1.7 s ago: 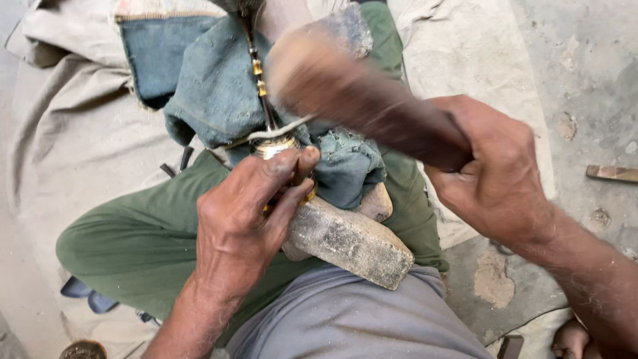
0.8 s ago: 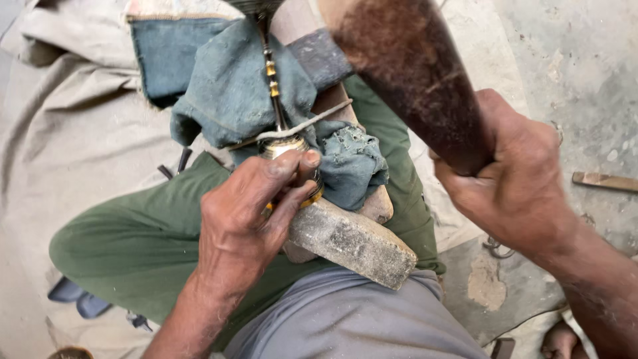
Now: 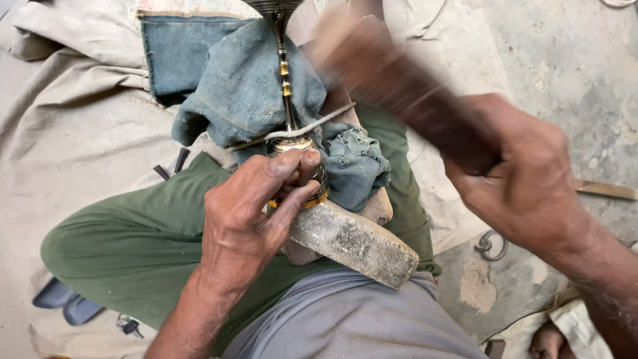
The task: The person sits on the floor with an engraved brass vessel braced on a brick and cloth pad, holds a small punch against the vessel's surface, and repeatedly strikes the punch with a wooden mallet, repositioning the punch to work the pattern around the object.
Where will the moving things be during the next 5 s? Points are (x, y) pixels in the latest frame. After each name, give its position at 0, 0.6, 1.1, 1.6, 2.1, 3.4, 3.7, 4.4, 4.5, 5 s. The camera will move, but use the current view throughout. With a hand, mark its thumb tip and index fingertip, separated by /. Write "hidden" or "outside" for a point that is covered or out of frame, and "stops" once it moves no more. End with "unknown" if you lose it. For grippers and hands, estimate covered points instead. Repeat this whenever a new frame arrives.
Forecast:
dark wooden mallet stick: (409, 95) (378, 123) (378, 126) (336, 130) (326, 47) (368, 203) (366, 204) (442, 155) (456, 133) (449, 107)
small metal punch: (307, 167) (301, 170) (299, 168) (294, 173) (278, 175) hidden hidden (269, 186) (281, 181) (298, 165)
left hand: (315, 191)/(307, 154) (311, 192)/(296, 161) (305, 189)/(290, 162) (303, 189)/(287, 159) (291, 188)/(278, 162) unknown
right hand: (447, 142)/(451, 104) (452, 147)/(447, 116) (458, 138)/(454, 116) (438, 135)/(420, 104) (413, 137)/(410, 113) (348, 208)/(366, 191) (347, 210)/(363, 194) (399, 180)/(407, 180) (411, 173)/(422, 160) (466, 183)/(475, 101)

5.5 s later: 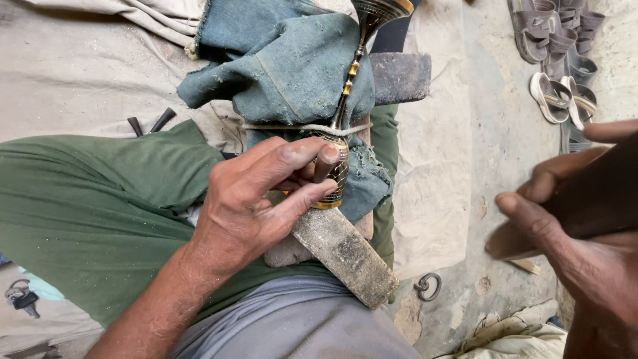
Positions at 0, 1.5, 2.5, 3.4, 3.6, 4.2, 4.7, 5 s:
dark wooden mallet stick: (583, 199) (415, 121) (460, 53) (386, 117) (381, 125) (399, 103) (363, 127) (429, 140)
small metal punch: (324, 165) (321, 160) (313, 157) (308, 155) (297, 158) (268, 158) (319, 194) (319, 169)
left hand: (332, 191)/(334, 147) (325, 188)/(323, 141) (318, 185)/(311, 144) (313, 179)/(305, 136) (306, 179)/(300, 136) (282, 176)/(272, 141) (300, 207)/(308, 179) (331, 192)/(326, 150)
right hand: (500, 209)/(534, 158) (482, 162)/(477, 134) (458, 137)/(458, 110) (460, 129)/(462, 119) (443, 123)/(439, 103) (418, 182)/(422, 159) (357, 203)/(347, 163) (385, 200)/(396, 174)

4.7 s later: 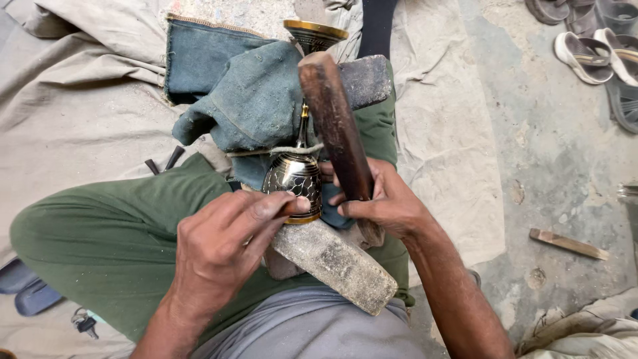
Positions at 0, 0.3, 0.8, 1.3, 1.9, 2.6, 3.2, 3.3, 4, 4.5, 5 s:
dark wooden mallet stick: (339, 135) (408, 136) (488, 132) (420, 148) (405, 166) (401, 148) (378, 149) (511, 110) (465, 175) (423, 234) (423, 234)
small metal punch: (293, 206) (282, 185) (323, 184) (335, 181) (333, 182) (326, 179) (315, 179) (321, 179) (301, 200) (280, 195) (268, 189)
left hand: (278, 221)/(278, 195) (298, 205)/(285, 166) (325, 201)/(324, 167) (329, 199)/(329, 167) (326, 200)/(325, 168) (322, 200)/(318, 164) (313, 199)/(310, 164) (316, 200)/(311, 166) (315, 218)/(302, 184) (298, 214)/(277, 178) (287, 209)/(265, 170)
right hand: (344, 209)/(330, 171) (371, 203)/(383, 174) (442, 221)/(464, 160) (449, 211)/(450, 150) (437, 205)/(448, 143) (426, 201)/(431, 144) (418, 196)/(429, 137) (427, 191)/(452, 126) (381, 205)/(401, 168) (409, 101)/(523, 42) (422, 96)/(610, 17)

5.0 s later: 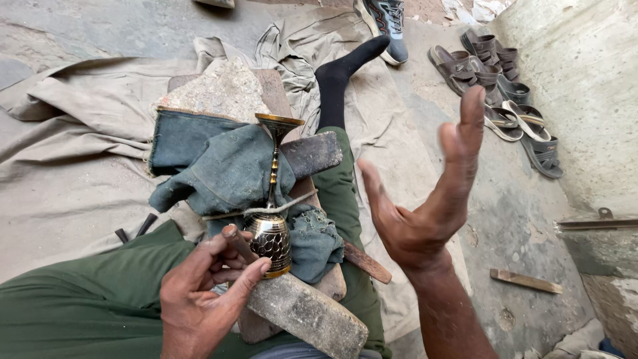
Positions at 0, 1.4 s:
dark wooden mallet stick: (366, 261) (391, 204)
small metal punch: (242, 247) (284, 236)
left hand: (261, 265)/(239, 230) (288, 256)/(287, 219)
right hand: (363, 164)/(457, 119) (352, 247)/(362, 231)

